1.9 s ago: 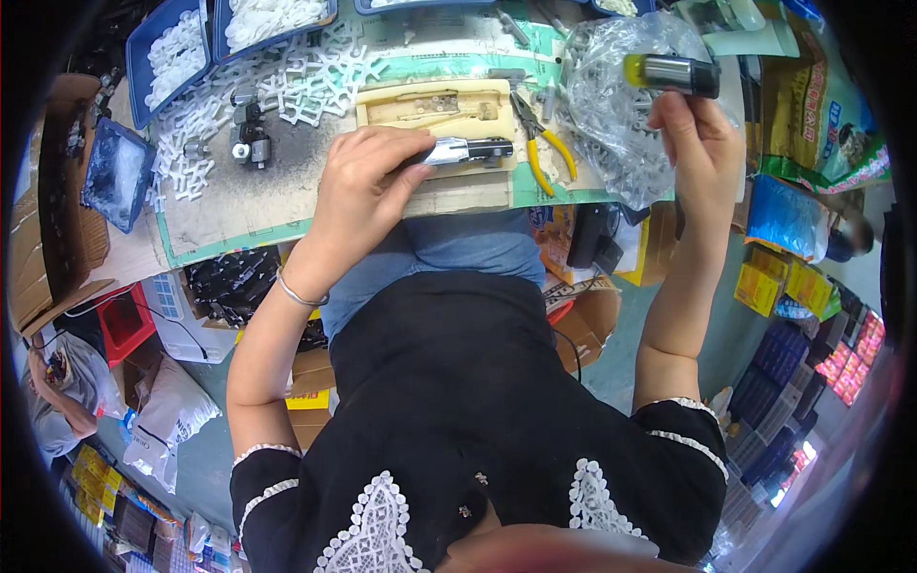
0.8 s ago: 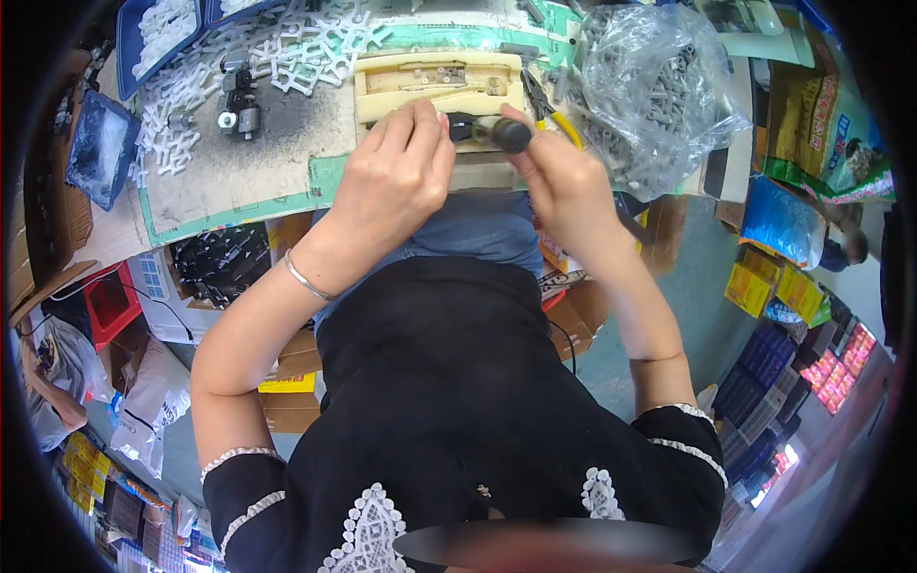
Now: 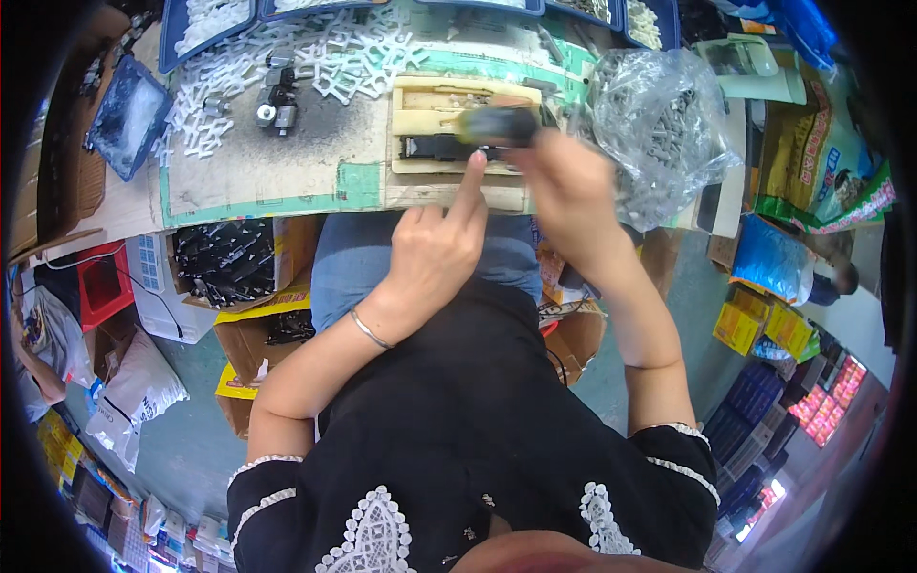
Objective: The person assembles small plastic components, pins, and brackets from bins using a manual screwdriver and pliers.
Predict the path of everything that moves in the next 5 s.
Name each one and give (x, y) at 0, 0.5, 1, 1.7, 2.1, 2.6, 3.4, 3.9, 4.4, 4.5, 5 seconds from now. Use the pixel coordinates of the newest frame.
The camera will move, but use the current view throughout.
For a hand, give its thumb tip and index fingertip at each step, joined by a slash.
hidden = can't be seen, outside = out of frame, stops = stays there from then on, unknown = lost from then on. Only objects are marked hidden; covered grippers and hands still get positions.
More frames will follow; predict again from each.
small mallet with black handle and yellow tip: (502, 129) (455, 153) (519, 90) (701, 120) (696, 166) stops
yellow-handled pliers: (559, 149) (559, 149) (559, 149) (559, 149) (559, 149) (566, 179) (517, 216) (558, 146) stops
assembled black plastic device: (447, 148) (423, 145) (470, 148) (465, 148) (480, 129) (456, 122) (465, 201) hidden hidden hidden hidden
left hand: (463, 218)/(467, 200) (468, 225)/(466, 222) (464, 224)/(463, 221) (463, 201)/(473, 181) (469, 156)/(463, 123) (467, 136)/(474, 101) (454, 212)/(468, 186) (300, 311)/(301, 305) (309, 321)/(306, 308) (307, 312)/(303, 301) (302, 284)/(293, 280)
right hand: (505, 153)/(504, 134) (453, 170)/(443, 125) (521, 127)/(517, 114) (683, 130)/(693, 126) (607, 162)/(620, 150) (547, 194)/(557, 203) (497, 242)/(521, 244) (551, 180)/(568, 163) outside outside outside

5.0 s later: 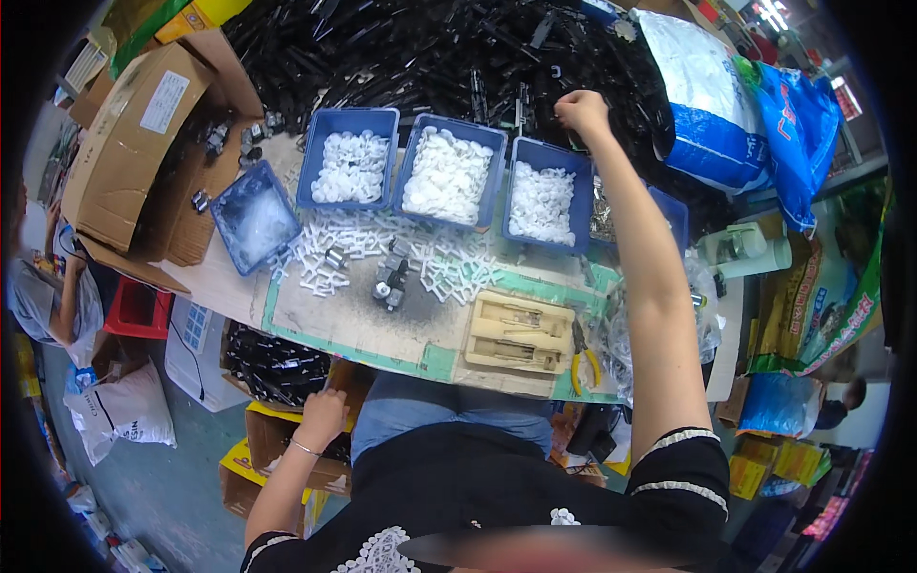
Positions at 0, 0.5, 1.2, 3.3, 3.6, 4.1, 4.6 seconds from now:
left hand: (347, 410)/(340, 404) (428, 362)/(429, 331) (487, 375)/(490, 345) (474, 362)/(482, 349) (506, 351)/(499, 337) (541, 204)/(544, 201) (538, 267)/(552, 273)
right hand: (556, 107)/(558, 107) (592, 184)/(592, 180) (538, 380)/(544, 357) (535, 323)/(537, 313) (607, 215)/(612, 209) (611, 214)/(612, 214) (567, 289)/(562, 285)

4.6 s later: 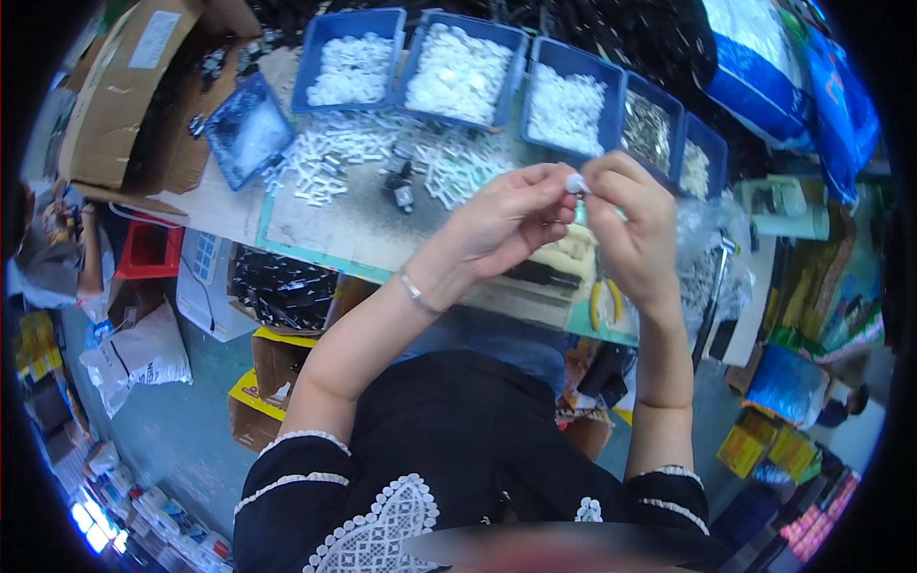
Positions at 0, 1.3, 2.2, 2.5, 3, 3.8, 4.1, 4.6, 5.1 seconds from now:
open black plastic housing half: (542, 274) hidden (518, 269) (535, 272) stops
small white plastic gear: (575, 183) (533, 260) (513, 267) stops
small white plastic gear: hidden hidden hidden hidden hidden (524, 137) (537, 199) (537, 239) (526, 284)
thin metal pin: (585, 193) (537, 258) hidden hidden hidden hidden hidden hidden hidden
thin metal pin: hidden hidden hidden hidden hidden hidden (600, 167) (548, 250) (533, 280)
left hand: (556, 171)/(572, 180) (524, 262)/(524, 248) (496, 293)/(505, 277) (512, 289)/(505, 278) (462, 95)/(461, 84) (512, 141)/(509, 136) (528, 200)/(529, 199) (525, 248)/(525, 239) (515, 296)/(519, 287)
right hand: (589, 197)/(583, 193) (537, 278)/(543, 270) (527, 274)/(530, 266) (589, 198)/(601, 190) (635, 126)/(638, 123) (633, 130)/(634, 127) (612, 178)/(613, 177) (554, 262)/(563, 259) (542, 297)/(546, 283)

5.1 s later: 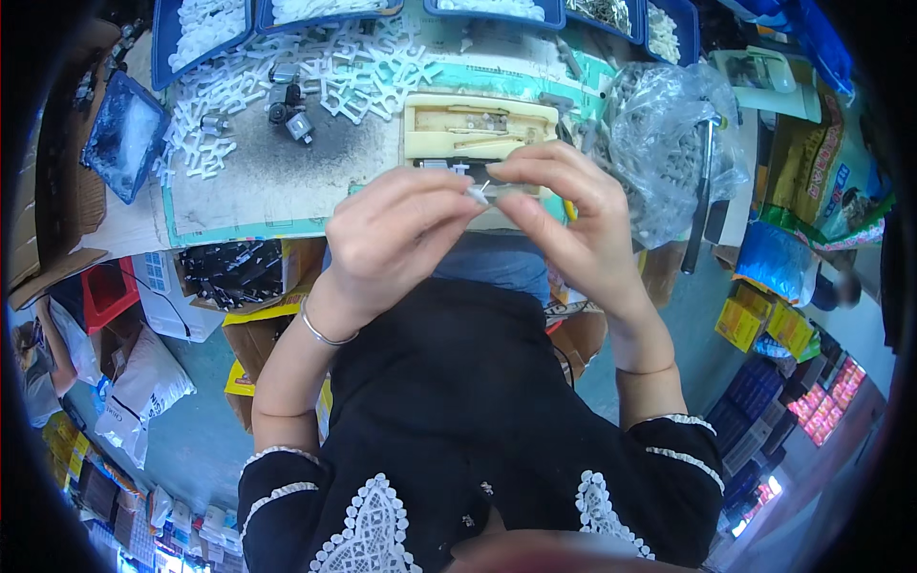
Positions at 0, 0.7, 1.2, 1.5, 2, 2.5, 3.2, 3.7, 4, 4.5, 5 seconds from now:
small white plastic gear: (477, 193) (470, 173) stops
small white plastic gear: hidden hidden hidden hidden hidden hidden (436, 45) (457, 93) (485, 164) (460, 173) (472, 196)
thin metal pin: hidden hidden hidden hidden hidden hidden hidden (479, 94) (488, 151) (484, 179) (481, 200)
left hand: (466, 211)/(467, 199) (464, 228)/(471, 199) (444, 218)/(449, 182) (462, 192)/(445, 188) (206, 21)/(197, 23) (210, 12)/(205, 15) (423, 54)/(427, 54) (446, 114)/(445, 100) (477, 176)/(473, 168) (460, 182)/(466, 144) (470, 208)/(479, 156)
right hand: (502, 205)/(504, 186) (494, 192)/(490, 180) (500, 191)/(489, 176) (578, 53)/(583, 35) outside/(597, 4) outside (478, 57)/(520, 51) (486, 115)/(529, 117) (498, 146)/(518, 120) (487, 189)/(484, 169) (494, 209)/(496, 192)

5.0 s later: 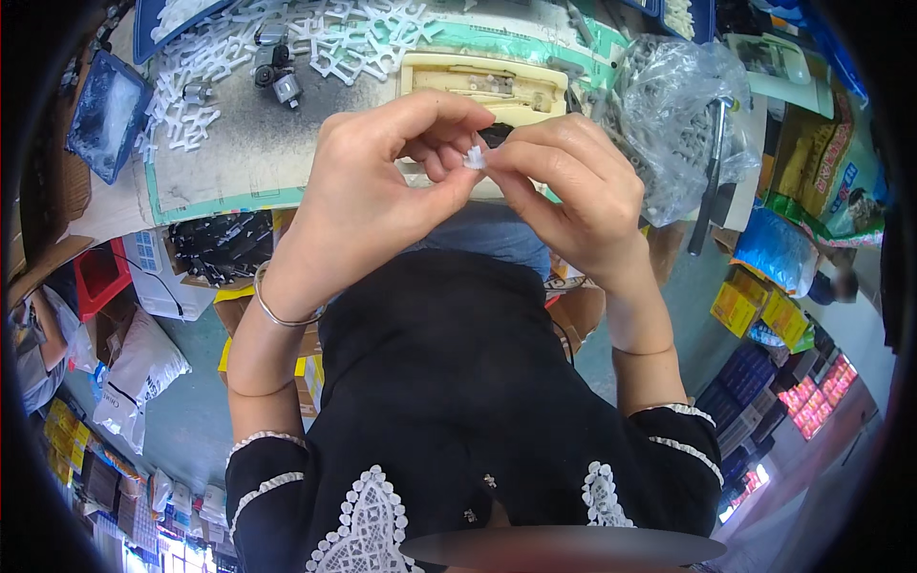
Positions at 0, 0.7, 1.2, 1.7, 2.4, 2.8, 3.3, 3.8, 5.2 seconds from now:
small white plastic gear: (474, 158) (482, 137) (482, 137) (483, 138) (478, 138) (482, 136) (482, 136) (482, 136) hidden
gray plastic sleeve: hidden hidden hidden hidden hidden hidden (559, 65) (563, 62) (466, 34)
left hand: (471, 172)/(482, 116) (455, 175)/(464, 147) (449, 175)/(466, 145) (446, 182)/(466, 146) (466, 192)/(482, 154) (369, 89)/(370, 55) (342, 91)/(354, 54) (306, 88)/(293, 38) (76, 146)/(76, 137)
right hand: (497, 174)/(501, 155) (503, 147)/(507, 138) (503, 140)/(508, 134) (514, 152)/(513, 141) (500, 157)/(487, 132) (585, 40)/(585, 21) (583, 76)/(575, 62) (556, 77)/(555, 66) (495, 41)/(471, 13)

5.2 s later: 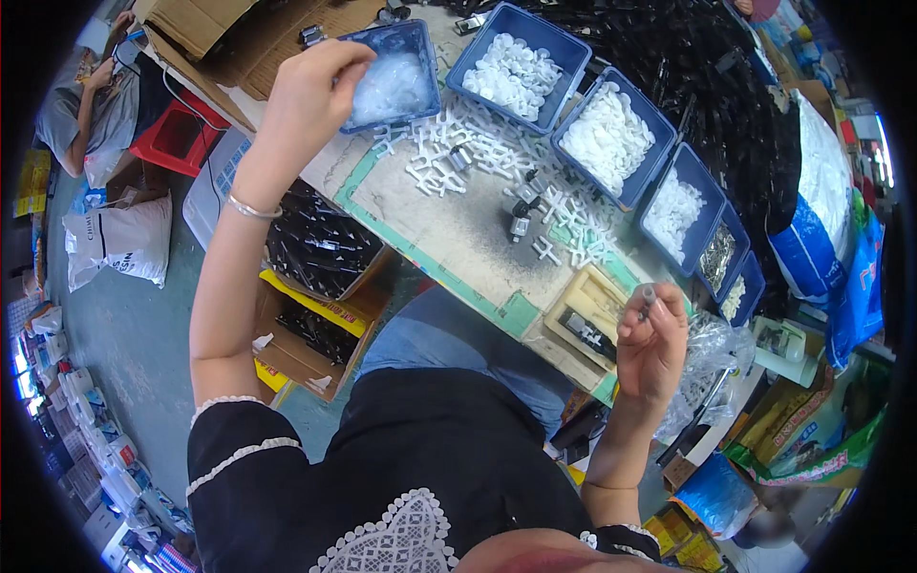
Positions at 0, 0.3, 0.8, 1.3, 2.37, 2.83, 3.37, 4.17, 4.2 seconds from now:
gray plastic sleeve: (648, 297) (639, 298) (641, 298) (637, 310) (611, 351) (608, 343) (609, 353) stops
white forked plastic bracket: hidden (396, 95) (450, 119) (602, 285) (595, 338) (595, 333) (590, 341) stops
black plastic housing cover: hidden hidden hidden hidden hidden hidden (556, 4) outside outside
left hand: (360, 65)/(366, 58) (383, 89)/(387, 82) (430, 125)/(436, 116) (577, 280)/(589, 268) (565, 346)/(586, 335) (565, 343)/(589, 330) (554, 15)/outside outside outside
right hand: (656, 309)/(654, 285) (629, 307)/(639, 282) (618, 311)/(641, 281) (612, 334)/(636, 299) (599, 369)/(613, 356) (599, 362)/(614, 351) (607, 368)/(633, 359) (614, 366)/(636, 358) (618, 368)/(639, 359)

